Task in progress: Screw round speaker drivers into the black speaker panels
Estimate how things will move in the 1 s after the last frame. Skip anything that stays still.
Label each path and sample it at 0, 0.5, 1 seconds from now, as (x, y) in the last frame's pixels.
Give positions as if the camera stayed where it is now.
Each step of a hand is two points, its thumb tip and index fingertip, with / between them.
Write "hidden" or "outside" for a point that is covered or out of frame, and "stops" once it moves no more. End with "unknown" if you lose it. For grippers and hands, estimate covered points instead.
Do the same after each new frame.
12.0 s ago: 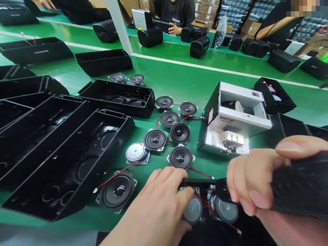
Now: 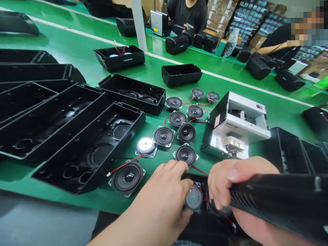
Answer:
black electric screwdriver: (269, 197) outside hidden
left hand: (186, 206)/(193, 194) (185, 209)/(190, 193) (199, 202)/(202, 190)

